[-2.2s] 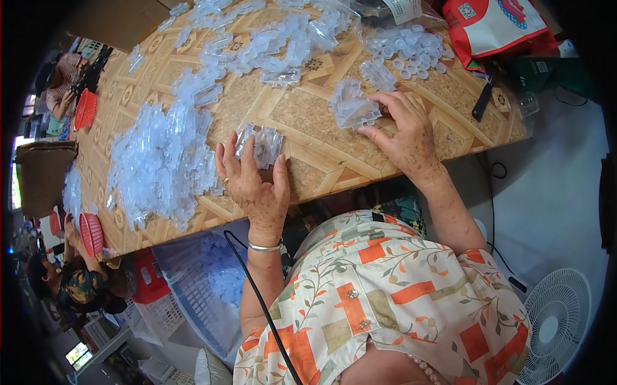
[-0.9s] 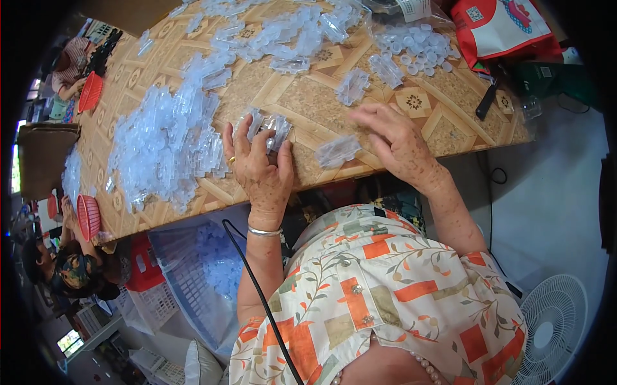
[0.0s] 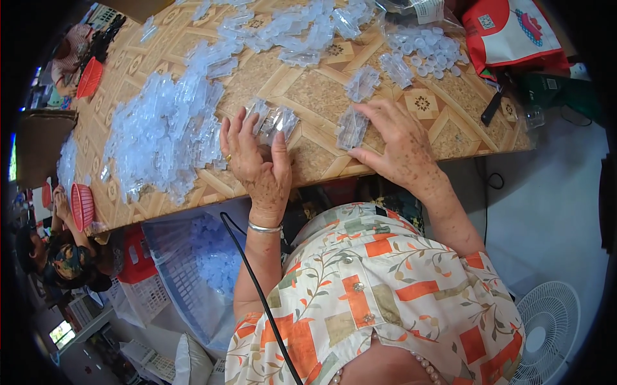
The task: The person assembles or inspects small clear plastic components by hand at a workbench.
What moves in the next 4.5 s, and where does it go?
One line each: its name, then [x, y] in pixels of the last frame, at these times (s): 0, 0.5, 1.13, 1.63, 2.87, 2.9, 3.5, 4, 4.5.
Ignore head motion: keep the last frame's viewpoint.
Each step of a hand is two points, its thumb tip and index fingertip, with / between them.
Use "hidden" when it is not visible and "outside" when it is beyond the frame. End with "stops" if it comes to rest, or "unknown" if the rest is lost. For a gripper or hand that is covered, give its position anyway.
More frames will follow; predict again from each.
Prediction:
clear plastic packet: [351, 128] [277, 128] [270, 122] [270, 122] [270, 122] [270, 122] hidden hidden hidden
clear plastic packet: [362, 84] [362, 84] [362, 90] [352, 113] [360, 135] [359, 134] [263, 121] [258, 121] [258, 121]
clear plastic packet: [396, 69] [396, 69] [396, 69] [396, 69] [396, 69] [396, 69] [396, 69] [396, 69] [373, 87]
left hand: [273, 134]/[255, 115] [249, 158]/[222, 124] [287, 140]/[283, 119] [282, 136]/[268, 115] [277, 138]/[244, 115] [278, 137]/[244, 113] [258, 156]/[220, 124] [257, 147]/[232, 117] [258, 141]/[235, 119]
right hand: [355, 154]/[359, 105] [286, 150]/[284, 103] [366, 129]/[367, 101] [359, 137]/[360, 90] [355, 151]/[365, 104] [354, 152]/[366, 105] [259, 142]/[261, 93] [369, 90]/[381, 60] [396, 112]/[390, 93]

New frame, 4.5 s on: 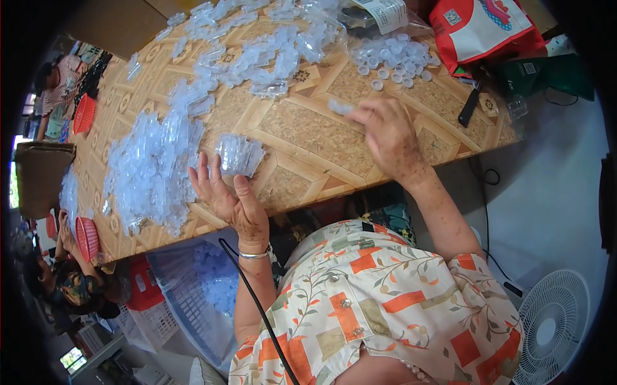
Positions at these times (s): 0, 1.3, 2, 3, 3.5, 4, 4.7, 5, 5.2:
clear plastic packet: [341, 107] [307, 143] hidden hidden hidden hidden hidden hidden hidden
bunch of clear plastic packets: [192, 97] [192, 97] [192, 97] [192, 97] [199, 100] [253, 92] [290, 104] stops
clear plastic packet: hidden hidden hidden hidden hidden hidden [289, 129] [297, 135] [302, 166]
left hand: [237, 174]/[216, 154] [235, 176]/[200, 160] [234, 198]/[195, 171] [237, 199]/[198, 170] [248, 189]/[209, 167] [249, 183]/[212, 162] [267, 172]/[235, 152] [296, 170]/[266, 142] [313, 178]/[281, 147]
right hand: [369, 128]/[359, 110] [308, 163]/[308, 111] [209, 161]/[192, 121] [208, 129]/[195, 98] [214, 114]/[178, 95] [258, 111]/[227, 86] [298, 140]/[280, 105] [310, 149]/[292, 123] [321, 175]/[302, 145]

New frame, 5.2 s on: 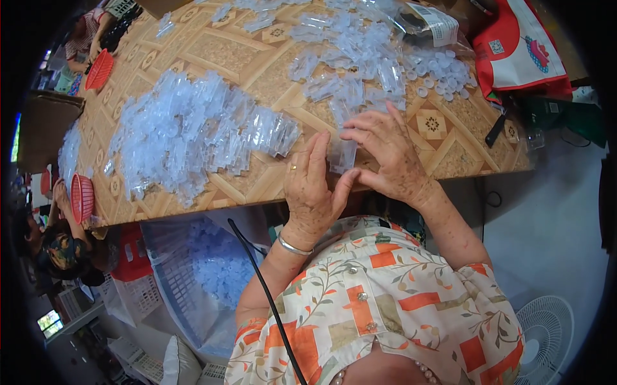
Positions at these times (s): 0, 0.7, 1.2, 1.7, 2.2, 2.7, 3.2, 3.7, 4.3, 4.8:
clear plastic packet: [341, 154] [344, 152] [342, 152] [335, 153] [333, 153] [333, 153] [330, 151] [331, 152] [337, 148] [321, 146]
clear plastic packet: [343, 111] [347, 114] [358, 115] [360, 146] [354, 145] [358, 141] [337, 149] [335, 150] [339, 147] [323, 144]
clear plastic packet: hidden hidden hidden hidden hidden hidden [378, 138] [366, 148] [341, 144] [325, 141]
left hand: [348, 168]/[326, 131] [345, 168]/[326, 133] [343, 166]/[325, 135] [343, 166]/[325, 135] [341, 166]/[327, 136] [340, 166]/[325, 136] [337, 167]/[323, 136] [341, 165]/[323, 136] [337, 169]/[332, 135] [315, 161]/[309, 136]
right hand: [356, 167]/[347, 133] [365, 132]/[359, 114] [368, 135]/[370, 121] [361, 171]/[367, 152] [366, 165]/[368, 135] [371, 154]/[375, 130] [378, 166]/[391, 150] [373, 166]/[375, 138] [343, 169]/[352, 136] [360, 160]/[374, 127]

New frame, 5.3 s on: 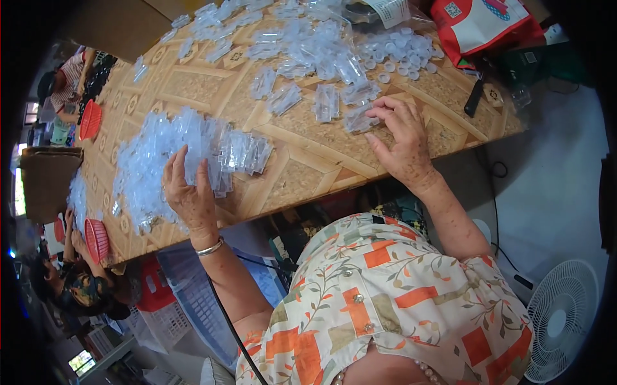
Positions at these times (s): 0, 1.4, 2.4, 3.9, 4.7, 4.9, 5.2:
clear plastic packet: [361, 118] [323, 153] [312, 145] [312, 141] [319, 139] [320, 141] [312, 146]
clear plastic packet: [327, 103] [327, 103] [336, 148] [343, 141] [343, 153] [341, 153] [347, 138]
left hand: [200, 162]/[184, 147] [331, 172]/[308, 142] [338, 176]/[320, 142] [329, 171]/[299, 140] [341, 175]/[333, 153] [336, 172]/[333, 152] [312, 174]/[321, 157]
right hand: [373, 137]/[372, 114] [348, 147]/[341, 126] [352, 171]/[349, 160] [368, 142]/[358, 124] [352, 153]/[348, 128] [352, 162]/[342, 132] [361, 152]/[355, 124]

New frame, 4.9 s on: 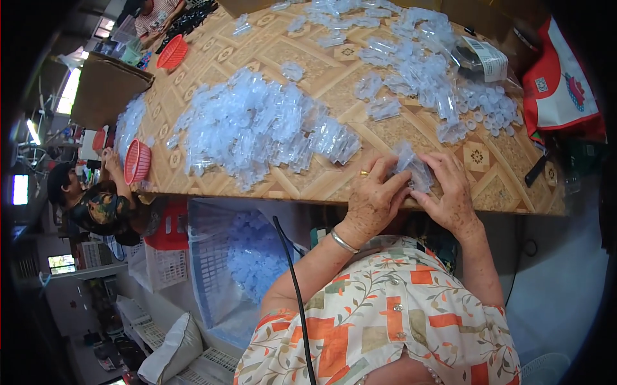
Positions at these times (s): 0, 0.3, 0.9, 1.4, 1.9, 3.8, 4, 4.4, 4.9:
clear plastic packet: [420, 175] [428, 164] [319, 132] hidden hidden hidden hidden hidden hidden
clear plastic packet: [292, 71] [292, 71] [292, 71] [298, 69] [392, 122] hidden hidden hidden hidden
clear plastic packet: [451, 132] [451, 132] [451, 132] hidden hidden [437, 130] [436, 142] [428, 147] [419, 158]
left hand: [403, 190]/[410, 172] [385, 184]/[401, 172] [264, 127]/[263, 114] [352, 186]/[349, 158] [367, 199]/[370, 178] [258, 115]/[246, 106] [261, 115]/[250, 104] [377, 158]/[379, 134] [399, 181]/[406, 153]
right hand: [421, 187]/[424, 157] [431, 181]/[435, 155] [308, 145]/[325, 119] [310, 76]/[307, 71] [405, 147]/[403, 133] [446, 160]/[450, 136] [444, 164]/[445, 142] [425, 166]/[444, 134] [439, 173]/[428, 145]

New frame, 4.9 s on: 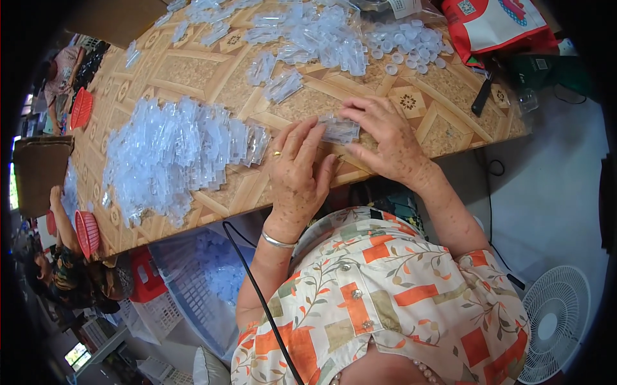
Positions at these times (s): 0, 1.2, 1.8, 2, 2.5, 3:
clear plastic packet: [337, 129] [321, 138] [321, 141] [324, 139] [297, 143] hidden
clear plastic packet: hidden [363, 119] [327, 131] [329, 133] [306, 134] hidden
left hand: [327, 158]/[323, 126] [325, 151]/[311, 143] [331, 151]/[299, 111] [330, 150]/[313, 118] [300, 153]/[284, 125] [151, 139]/[134, 130]
right hand: [370, 134]/[347, 108] [383, 130]/[384, 105] [345, 141]/[335, 107] [341, 147]/[326, 110] [346, 153]/[340, 101] [348, 145]/[342, 107]

